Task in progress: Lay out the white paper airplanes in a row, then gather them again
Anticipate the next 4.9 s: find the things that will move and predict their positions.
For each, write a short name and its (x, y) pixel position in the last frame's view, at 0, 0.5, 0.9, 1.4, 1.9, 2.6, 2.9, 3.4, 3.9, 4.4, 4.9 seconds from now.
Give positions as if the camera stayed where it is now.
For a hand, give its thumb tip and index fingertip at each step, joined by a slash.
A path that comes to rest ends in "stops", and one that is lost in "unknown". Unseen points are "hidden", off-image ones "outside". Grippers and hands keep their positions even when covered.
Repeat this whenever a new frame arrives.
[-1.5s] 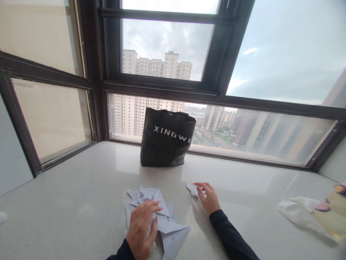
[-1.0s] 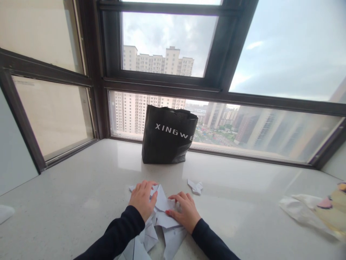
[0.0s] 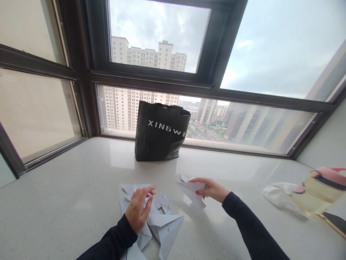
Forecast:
white pointed paper airplane: (192, 191) (194, 197) (196, 197) (195, 194) (196, 190) (196, 190) (196, 190) hidden hidden hidden hidden
white pointed paper airplane: (167, 230) (167, 230) (167, 230) (167, 230) (164, 235) (170, 206) (165, 197) (196, 192) (195, 196) (192, 197) (192, 197)
left hand: (150, 201)/(156, 190) (151, 200)/(157, 192) (151, 201)/(157, 192) (151, 201)/(157, 192) (151, 202)/(158, 199) (157, 205)/(153, 211) (154, 201)/(151, 207) (154, 201)/(156, 204) (151, 199)/(153, 205) (148, 194)/(152, 193) (146, 193)/(150, 192)
right hand: (194, 193)/(190, 184) (198, 198)/(198, 184) (200, 198)/(201, 187) (202, 194)/(203, 186) (169, 242)/(163, 221) (172, 191)/(165, 190) (170, 194)/(168, 191) (199, 191)/(199, 189) (199, 196)/(204, 191) (195, 184)/(196, 181) (165, 196)/(170, 194)

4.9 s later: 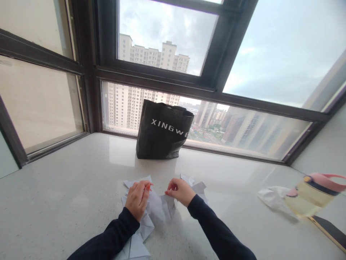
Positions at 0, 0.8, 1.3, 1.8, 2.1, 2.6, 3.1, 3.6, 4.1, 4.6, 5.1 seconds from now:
small white folded paper plane: (169, 204) (158, 195) (186, 177) (186, 180) stops
white flat-winged paper airplane: (157, 207) (157, 207) (157, 207) (157, 207) (157, 207) (157, 207) (157, 207) (157, 207) (154, 192) (192, 206) (199, 221)
left hand: (148, 189)/(152, 188) (156, 194)/(154, 190) (154, 198)/(158, 190) (152, 200)/(159, 200) (152, 199)/(158, 199) (152, 199)/(158, 199) (151, 199)/(158, 200) (146, 196)/(154, 189) (146, 188)/(150, 181) (148, 189)/(152, 182) (141, 186)/(144, 177)
right hand: (165, 193)/(170, 191) (161, 193)/(164, 190) (188, 174)/(187, 174) (191, 177)/(192, 175) (194, 171)/(195, 169) (191, 199)/(194, 188) (196, 197)/(193, 191) (186, 199)/(185, 190) (166, 197)/(161, 198) (205, 206)/(207, 215) (209, 222)/(213, 225)

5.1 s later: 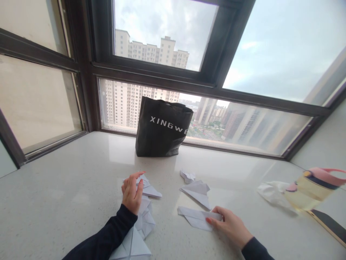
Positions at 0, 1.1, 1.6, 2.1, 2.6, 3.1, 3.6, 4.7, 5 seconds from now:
white flat-winged paper airplane: (198, 217) (210, 222) stops
white flat-winged paper airplane: (151, 191) (166, 203) (195, 199) (178, 205) (163, 207) (190, 213) (202, 220) stops
left hand: (141, 183)/(144, 175) (161, 202)/(165, 198) (152, 193)/(157, 185) (169, 224)/(169, 193) (162, 203)/(165, 195) (177, 220)/(171, 187) outside/(194, 224) outside/(194, 227) outside/(194, 227)
right hand: (209, 218)/(213, 220) (169, 206)/(170, 205) (211, 200)/(213, 209) (181, 219)/(175, 222) (173, 215)/(173, 199) (203, 205)/(202, 211) (209, 209)/(208, 214) (214, 217)/(217, 218) (215, 216)/(217, 217)

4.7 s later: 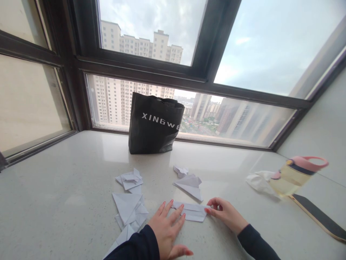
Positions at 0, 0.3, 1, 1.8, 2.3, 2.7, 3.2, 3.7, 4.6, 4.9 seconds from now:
white pointed paper airplane: (126, 204) (126, 204) hidden hidden (145, 206) (153, 177) (178, 199) (190, 184) (188, 184) (187, 184)
white square origami piece: (139, 214) (139, 214) (139, 214) (150, 208) (160, 202) (138, 206) stops
left hand: (191, 258)/(186, 219) (191, 258)/(186, 219) (133, 206)/(145, 192) unknown
right hand: (205, 207)/(208, 209) (206, 206)/(208, 207) (206, 204)/(207, 204) (212, 195)/(212, 192) (166, 201)/(166, 182) (162, 202)/(162, 190) (184, 195)/(181, 192) (195, 181)/(196, 181) (192, 190)/(191, 180) (193, 191)/(189, 179)

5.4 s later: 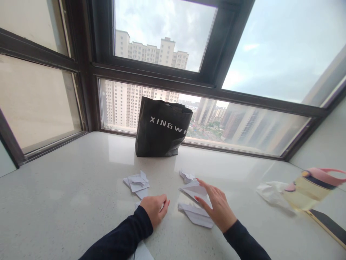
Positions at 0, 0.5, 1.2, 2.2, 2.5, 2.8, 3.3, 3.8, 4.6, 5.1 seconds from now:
small white folded paper plane: (139, 178) (145, 179) (179, 193) (209, 246) stops
white square origami piece: (149, 210) (149, 210) (149, 210) (149, 210) (149, 210) (146, 206) (175, 201) (193, 234) (188, 233) (188, 229)
left hand: (167, 201)/(164, 208) (147, 186)/(150, 178) (168, 185)/(171, 187) outside outside/(208, 258) (168, 222)/(170, 209) (163, 210)/(174, 193) (187, 226)/(179, 229) (183, 229)/(176, 219) (181, 225)/(175, 236)
right hand: (197, 198)/(196, 183) (204, 207)/(199, 192) (193, 220)/(188, 209) (219, 249)/(212, 226) (220, 245)/(213, 224) (210, 229)/(207, 219) (195, 221)/(191, 215) (192, 232)/(199, 244) (184, 239)/(190, 245) (187, 232)/(193, 244)

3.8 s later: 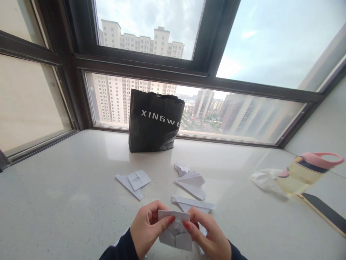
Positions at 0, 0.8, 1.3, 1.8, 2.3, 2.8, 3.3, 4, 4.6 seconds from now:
white square origami piece: (175, 230) (172, 227) (173, 223) (175, 214) (178, 220) (172, 209) (189, 202) (200, 203) (177, 229)
left hand: (177, 219)/(170, 222) (174, 221)/(168, 212) (172, 218)/(167, 229) (172, 218)/(173, 220) (178, 233)/(180, 227) (174, 220)/(172, 219) (176, 225)/(176, 221) (177, 230)/(177, 216) (177, 228)/(170, 246)
right hand: (183, 224)/(190, 235) (176, 230)/(182, 236) (179, 224)/(185, 235) (183, 222)/(182, 230) (182, 221)/(184, 229) (201, 206)/(189, 211) (198, 203)/(206, 216) (209, 202)/(208, 211) (211, 255)/(200, 227)

